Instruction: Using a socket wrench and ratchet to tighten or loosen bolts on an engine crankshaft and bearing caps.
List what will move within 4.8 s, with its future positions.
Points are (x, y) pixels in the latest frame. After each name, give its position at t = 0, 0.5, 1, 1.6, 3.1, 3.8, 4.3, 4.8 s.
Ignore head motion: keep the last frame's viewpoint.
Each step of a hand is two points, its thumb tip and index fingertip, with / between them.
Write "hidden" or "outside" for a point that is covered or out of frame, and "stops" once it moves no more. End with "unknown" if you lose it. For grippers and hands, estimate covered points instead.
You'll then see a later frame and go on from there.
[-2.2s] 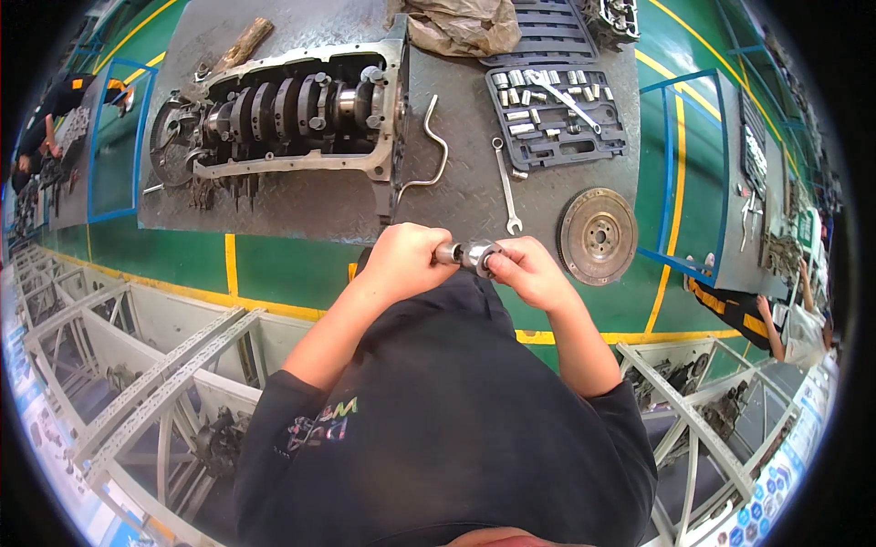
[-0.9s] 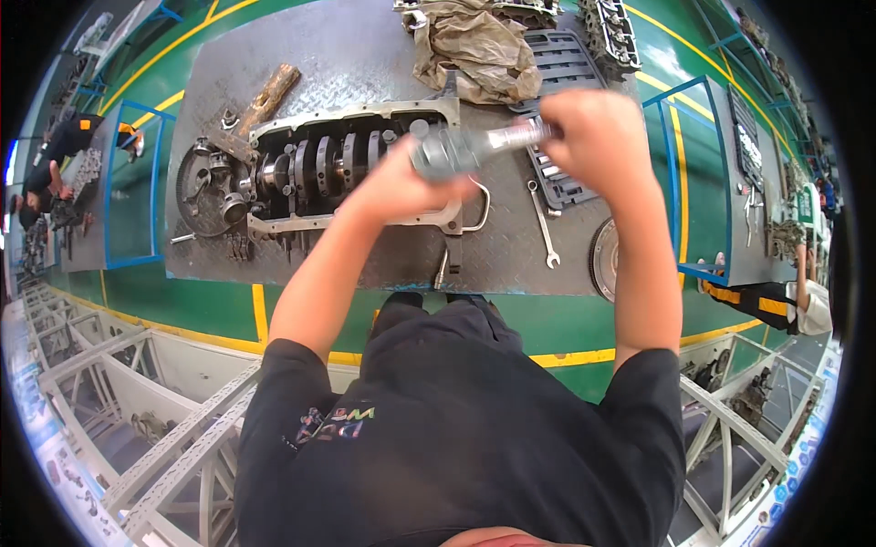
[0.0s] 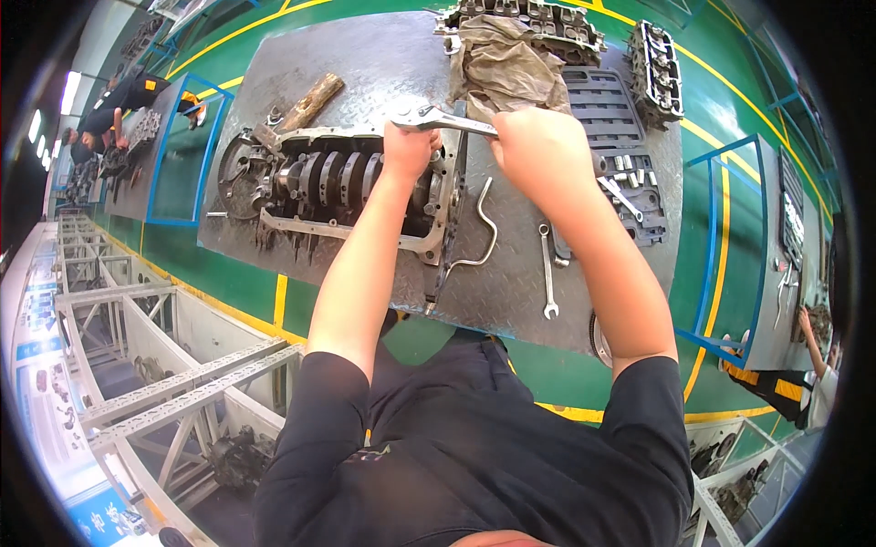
chrome ratchet wrench with dark grip: (493, 130) (480, 160) (469, 171) (472, 100) (484, 117) (444, 190) (440, 193) (471, 161)
steel extension bar with socket: (409, 144) (418, 143) (431, 148) (429, 141) (426, 148) (423, 150) (416, 158) (413, 150)
left hand: (434, 119)/(435, 117) (448, 112)/(443, 123) (467, 128)/(460, 133) (458, 132)/(457, 128) (457, 133)/(454, 127) (456, 129)/(448, 132) (453, 132)/(451, 132) (439, 125)/(437, 133)
right hand: (504, 137)/(510, 140) (487, 177)/(498, 165) (476, 205)/(491, 190) (482, 117)/(484, 113) (478, 145)/(498, 128) (452, 218)/(466, 215) (454, 214)/(463, 206) (479, 165)/(486, 161)

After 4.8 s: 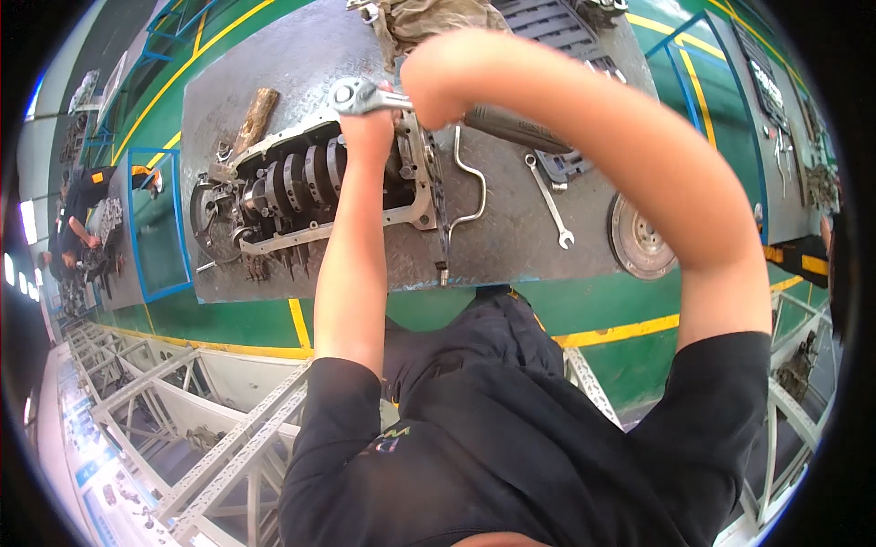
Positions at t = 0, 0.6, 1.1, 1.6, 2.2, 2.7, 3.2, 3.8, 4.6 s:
chrome ratchet wrench with dark grip: (431, 109) (374, 35) (298, 107) (303, 103) (298, 107) (295, 110) (300, 109) (395, 57) (414, 66)
steel extension bar with socket: (367, 123) (366, 107) (363, 116) (366, 115) (365, 116) (361, 109) (367, 113) (383, 124) (383, 104)
left hand: (385, 88)/(385, 97) (372, 87)/(361, 106) (360, 95)/(344, 117) (364, 95)/(347, 117) (368, 98)/(350, 117) (372, 102)/(364, 119) (376, 91)/(372, 100) (416, 98)/(413, 105) (402, 79)/(400, 101)
right hand: (440, 110)/(447, 104) (400, 44)/(404, 32) (420, 173)/(421, 134) (418, 176)/(416, 131) (423, 177)/(425, 132) (418, 106)/(408, 65) (297, 126)/(310, 109) (411, 49)/(402, 41) (392, 47)/(431, 77)

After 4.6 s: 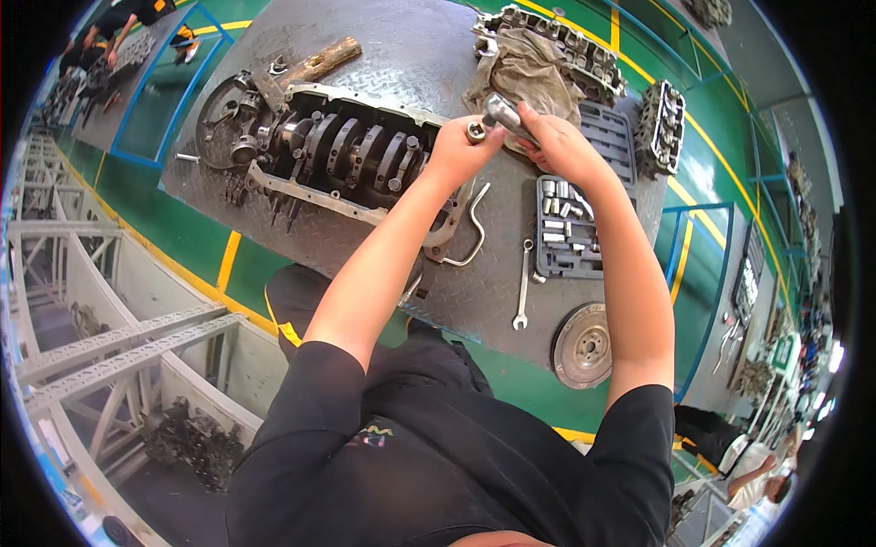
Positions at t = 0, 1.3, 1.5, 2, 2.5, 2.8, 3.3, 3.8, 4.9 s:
left hand: (501, 130)/(485, 144) (511, 142)/(505, 116) (491, 114)/(508, 103) (491, 110)/(507, 112) (512, 144)/(510, 132) (514, 160)/(511, 156) (506, 137)/(503, 129) (505, 133)/(499, 128) (502, 141)/(499, 132)
right hand: (522, 106)/(526, 146) (503, 111)/(542, 136) (507, 110)/(537, 131) (502, 123)/(523, 132) (513, 119)/(523, 105) (519, 121)/(519, 105) (518, 117)/(518, 103) (533, 157)/(542, 151) (530, 142)/(537, 132)

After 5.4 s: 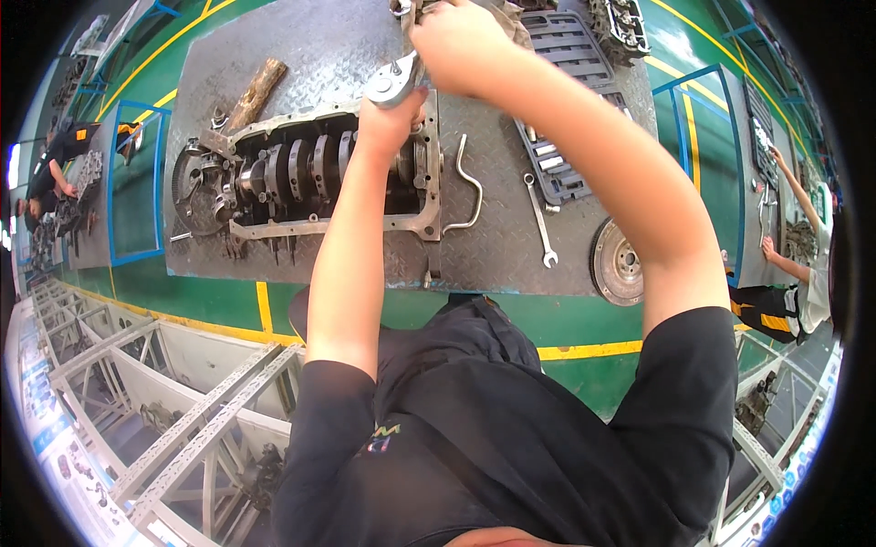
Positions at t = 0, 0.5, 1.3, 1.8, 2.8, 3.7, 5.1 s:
chrome ratchet wrench with dark grip: (427, 48) (446, 97) (415, 96) (423, 53) (444, 44) (448, 116) (469, 40)
steel extension bar with socket: (391, 112) (396, 119) (378, 131) (392, 111) (403, 122) (394, 113) (423, 107)
left hand: (426, 91)/(419, 92) (431, 94)/(427, 94) (404, 95)/(396, 108) (408, 94)/(398, 103) (429, 93)/(425, 100) (418, 90)/(416, 98) (447, 92)/(437, 78)
right hand: (437, 51)/(433, 45) (462, 116)/(459, 106) (439, 131)/(442, 113) (450, 68)/(445, 48) (453, 31)/(456, 23) (483, 143)/(482, 142) (493, 31)/(486, 28)

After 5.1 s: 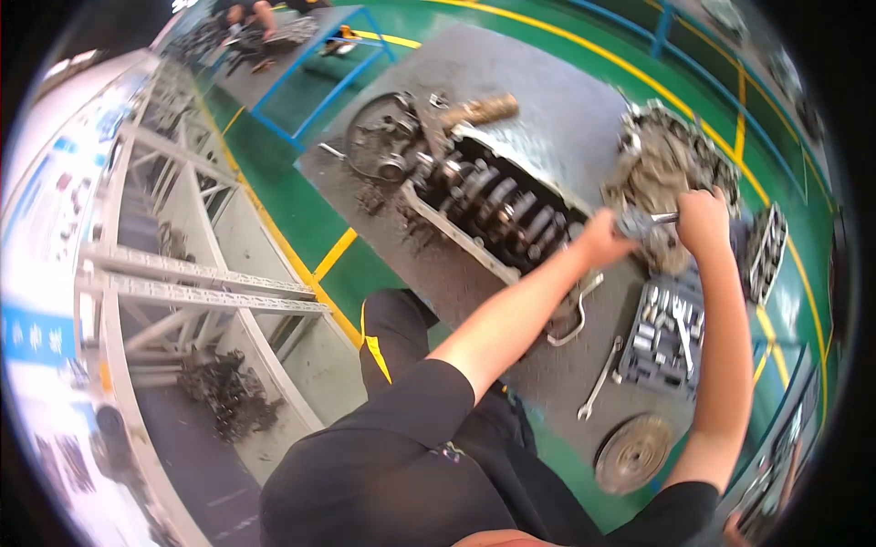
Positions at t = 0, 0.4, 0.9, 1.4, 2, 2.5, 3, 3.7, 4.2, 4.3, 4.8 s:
chrome ratchet wrench with dark grip: (671, 217) (653, 265) (651, 261) (640, 280) (647, 194) (642, 188) (653, 244) (670, 244) (644, 335) (634, 340) (593, 298)
steel extension bar with socket: (605, 235) (606, 235) (605, 238) (603, 237) (590, 228) (593, 226) (589, 234) (599, 225) (603, 269) (604, 275) (578, 251)
left hand: (628, 239)/(628, 224) (634, 241)/(633, 238) (635, 247)/(635, 242) (627, 248)/(631, 245) (626, 244)/(628, 230) (618, 240)/(618, 233) (617, 223)/(614, 223) (633, 234)/(630, 235) (619, 298)/(618, 298) (617, 304)/(618, 305) (603, 265)/(609, 252)
right hand: (689, 224)/(686, 218) (661, 297)/(669, 283) (646, 272)/(651, 271) (622, 275)/(646, 273) (639, 217)/(640, 209) (637, 199)/(643, 190) (635, 243)/(638, 237) (642, 242)/(651, 237) (629, 309)/(639, 313) (626, 316)/(635, 324) (577, 295)/(570, 300)

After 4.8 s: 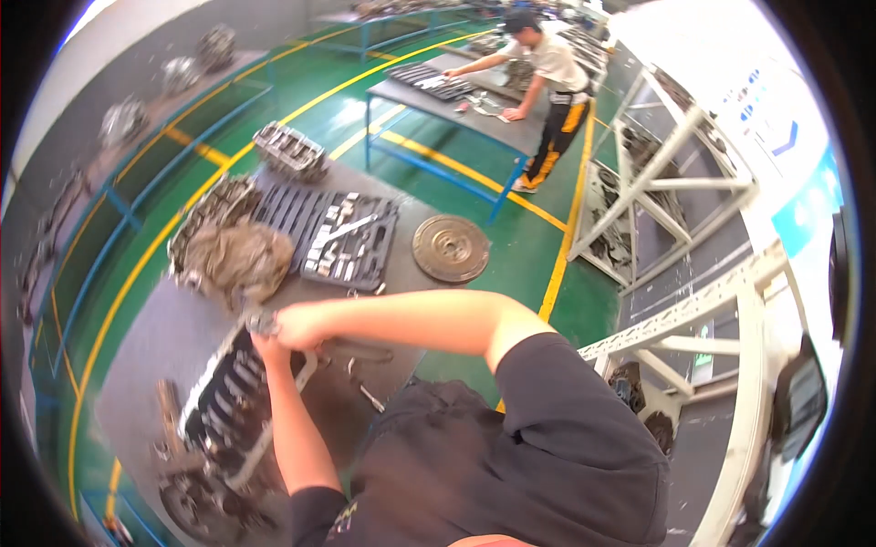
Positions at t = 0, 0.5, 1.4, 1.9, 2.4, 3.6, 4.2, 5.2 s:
chrome ratchet wrench with dark grip: (290, 328) (273, 289) (294, 333) (263, 281) (304, 300) (273, 278) (263, 281) (261, 272)
steel extension bar with socket: (267, 342) (269, 341) (265, 345) (270, 333) (276, 337) (281, 328) (283, 330) (276, 327)
left hand: (275, 319)/(266, 315) (278, 316)/(276, 315) (279, 318)/(273, 319) (284, 321)/(284, 321) (290, 322)/(289, 317) (304, 326)/(305, 319) (305, 327)/(304, 316) (291, 311)/(291, 313)
right hand: (288, 342)/(296, 347) (281, 301)/(279, 296) (301, 325)/(297, 320) (277, 299)/(272, 291) (313, 311)/(311, 306) (297, 293)/(296, 285) (273, 303)/(262, 293) (275, 291)/(266, 286)

